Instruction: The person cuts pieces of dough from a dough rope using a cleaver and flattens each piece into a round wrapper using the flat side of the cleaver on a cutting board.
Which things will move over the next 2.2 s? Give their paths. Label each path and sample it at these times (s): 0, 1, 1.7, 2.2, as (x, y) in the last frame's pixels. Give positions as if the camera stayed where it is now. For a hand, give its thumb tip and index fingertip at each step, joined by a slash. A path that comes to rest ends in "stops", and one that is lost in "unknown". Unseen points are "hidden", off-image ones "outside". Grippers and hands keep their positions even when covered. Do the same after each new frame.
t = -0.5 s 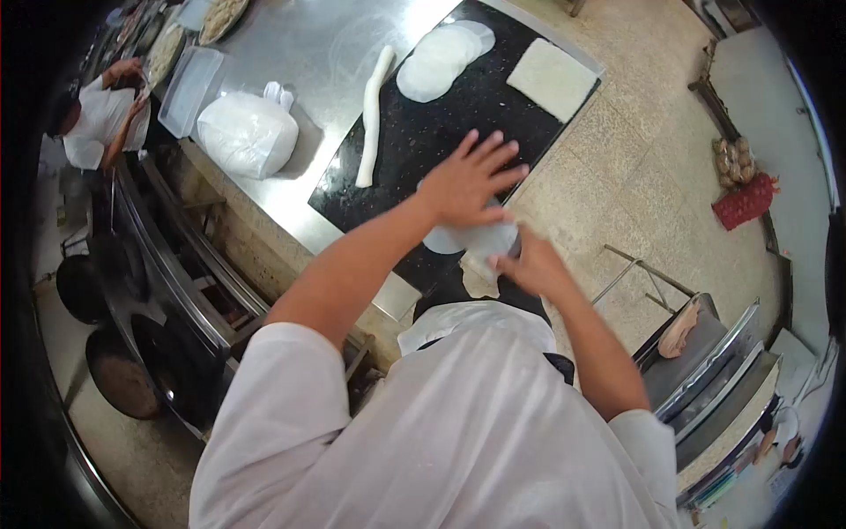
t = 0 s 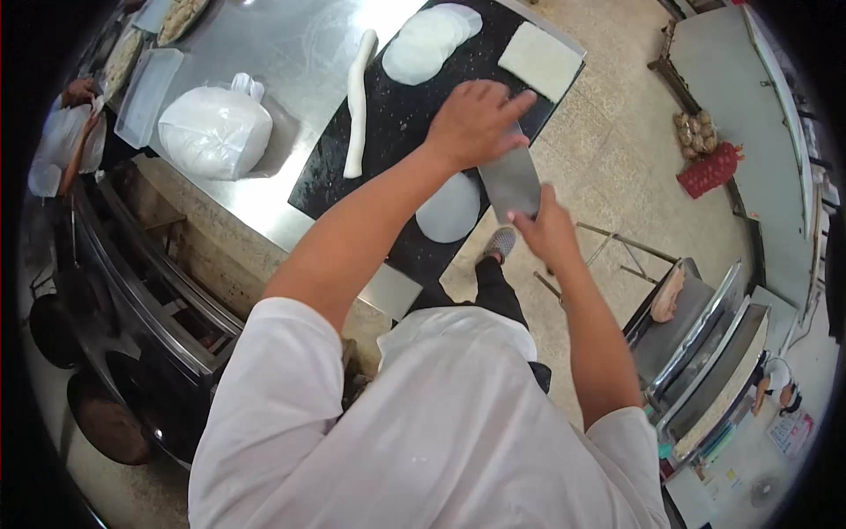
steel cleaver: (510, 183) (475, 202) (496, 125) (402, 236)
thin round dough wrapper: (448, 209) (423, 77) (402, 62) (402, 62)
long white dough rope: (357, 102) (357, 102) (352, 105) (340, 146)
left hand: (533, 157)/(537, 103) (392, 63)/(385, 55) (355, 175)/(343, 175) (335, 233)/(330, 234)
right hand: (509, 212)/(537, 195) (520, 230)/(533, 220) (519, 168)/(519, 171) (461, 258)/(462, 249)

